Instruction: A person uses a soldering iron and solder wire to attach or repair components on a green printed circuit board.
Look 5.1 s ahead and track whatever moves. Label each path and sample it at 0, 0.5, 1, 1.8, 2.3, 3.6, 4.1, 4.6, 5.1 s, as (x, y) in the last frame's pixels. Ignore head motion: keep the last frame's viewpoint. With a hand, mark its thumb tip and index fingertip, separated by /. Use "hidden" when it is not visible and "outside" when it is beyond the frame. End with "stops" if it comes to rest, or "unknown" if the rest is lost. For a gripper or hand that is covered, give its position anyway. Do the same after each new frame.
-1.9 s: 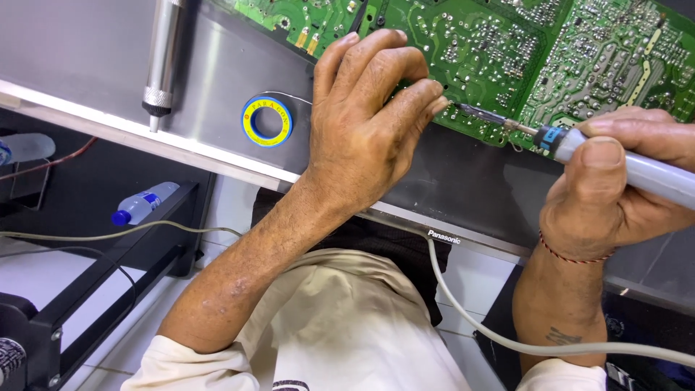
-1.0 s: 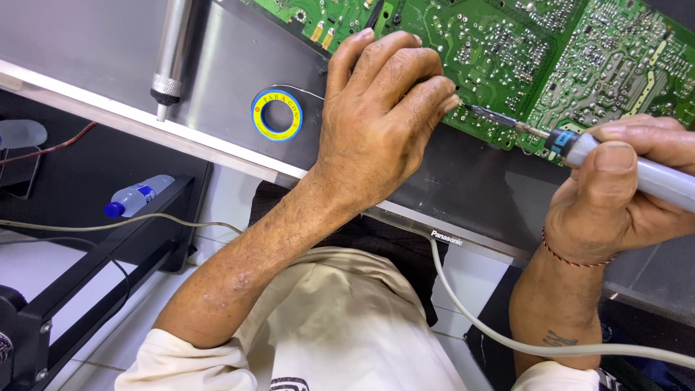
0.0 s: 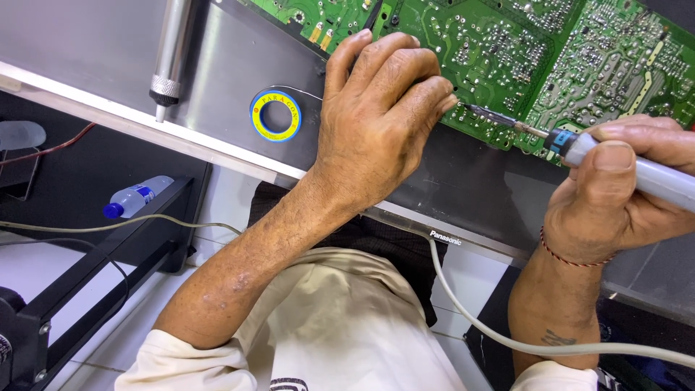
thin solder wire: (312, 96) (312, 96) (307, 91) (326, 93) (325, 92) (322, 93) stops

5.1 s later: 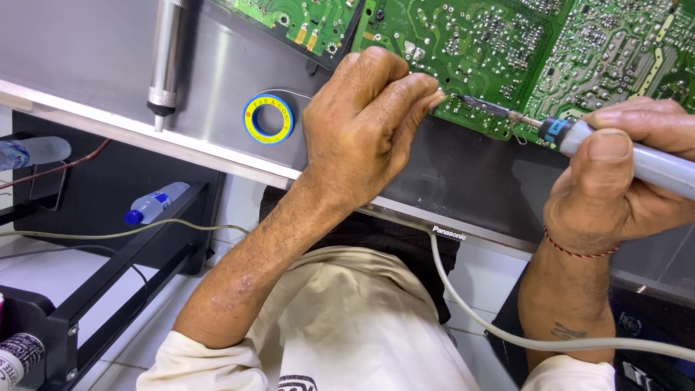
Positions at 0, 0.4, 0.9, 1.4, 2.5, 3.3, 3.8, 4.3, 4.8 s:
grey soldering iron: (573, 136) (573, 135) (586, 145) (575, 143) (571, 141) (572, 141) stops
left hand: (437, 87)/(427, 81) (437, 86)/(426, 82) (435, 87)/(428, 86) (435, 90)/(427, 94) (435, 88)/(427, 93) (438, 90)/(428, 92) (436, 88)/(428, 90) (429, 85)/(418, 82) (421, 81)/(416, 79)
right hand: (608, 137)/(614, 130) (606, 139)/(614, 129) (626, 147)/(624, 135) (611, 143)/(620, 136) (607, 141)/(611, 134) (608, 142)/(613, 135) (608, 142)/(614, 136) (610, 145)/(612, 133) (607, 147)/(612, 140)

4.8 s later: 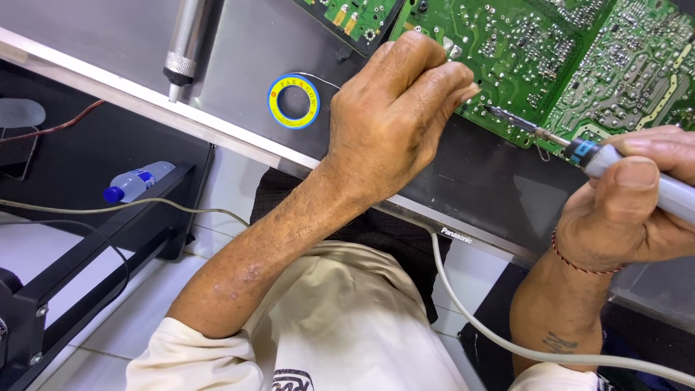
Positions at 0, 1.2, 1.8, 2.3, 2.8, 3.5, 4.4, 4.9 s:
left hand: (470, 78)/(463, 76) (479, 86)/(467, 82) (487, 86)/(461, 92) (486, 91)/(462, 95) (486, 89)/(463, 94) (481, 83)/(463, 90) stops

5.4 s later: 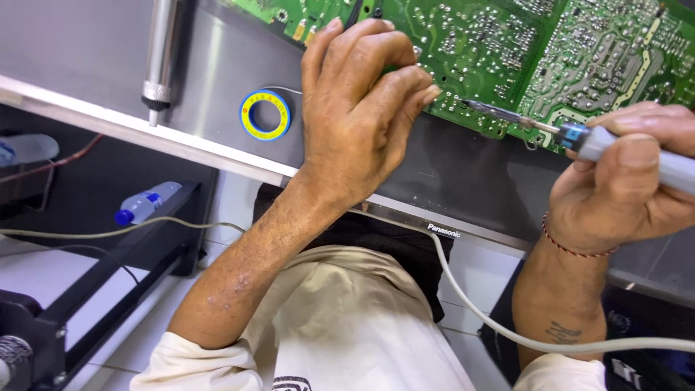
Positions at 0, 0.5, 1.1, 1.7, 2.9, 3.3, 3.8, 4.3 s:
grey soldering iron: (593, 141) (572, 133) (570, 128) (571, 129) (571, 128) (569, 128) (571, 129) (582, 132)
thin solder wire: (293, 91) (312, 89) (308, 87) stops
left hand: (433, 82)/(423, 82) (449, 87)/(433, 83) (446, 84)/(431, 81) stops
right hand: (635, 141)/(627, 136) (617, 129)/(604, 119) (611, 124)/(598, 117) (612, 128)/(599, 119) (614, 127)/(601, 118) (612, 128)/(599, 115) (614, 131)/(601, 118) (621, 131)/(605, 122)

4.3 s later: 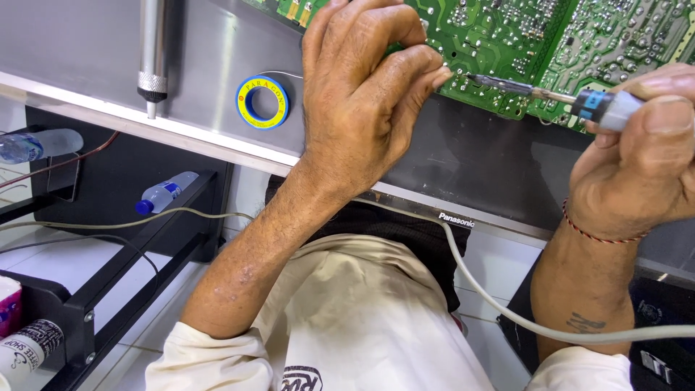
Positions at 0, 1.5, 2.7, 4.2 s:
grey soldering iron: (612, 110) (601, 130) (605, 131) (606, 125)
left hand: (447, 61)/(430, 61) (453, 68)/(433, 79) (452, 69)/(435, 72) (444, 66)/(431, 69)
right hand: (661, 108)/(641, 98) (652, 131)/(634, 127) (655, 131)/(637, 129) (657, 126)/(644, 118)

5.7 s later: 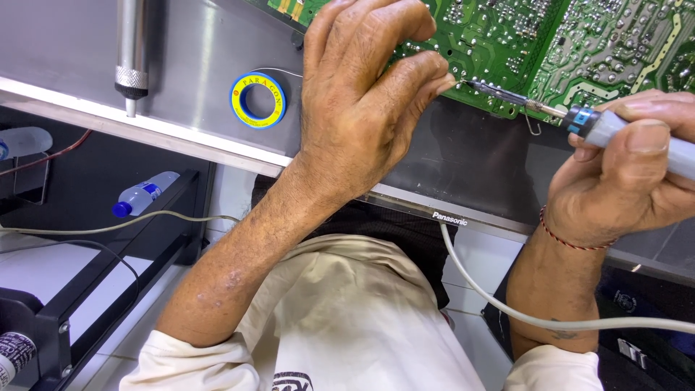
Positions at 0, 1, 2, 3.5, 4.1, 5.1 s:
left hand: (447, 64)/(432, 71) (451, 66)/(433, 69) (449, 77)/(445, 54) (453, 63)/(444, 73) (453, 61)/(441, 67) (450, 58)/(443, 76)

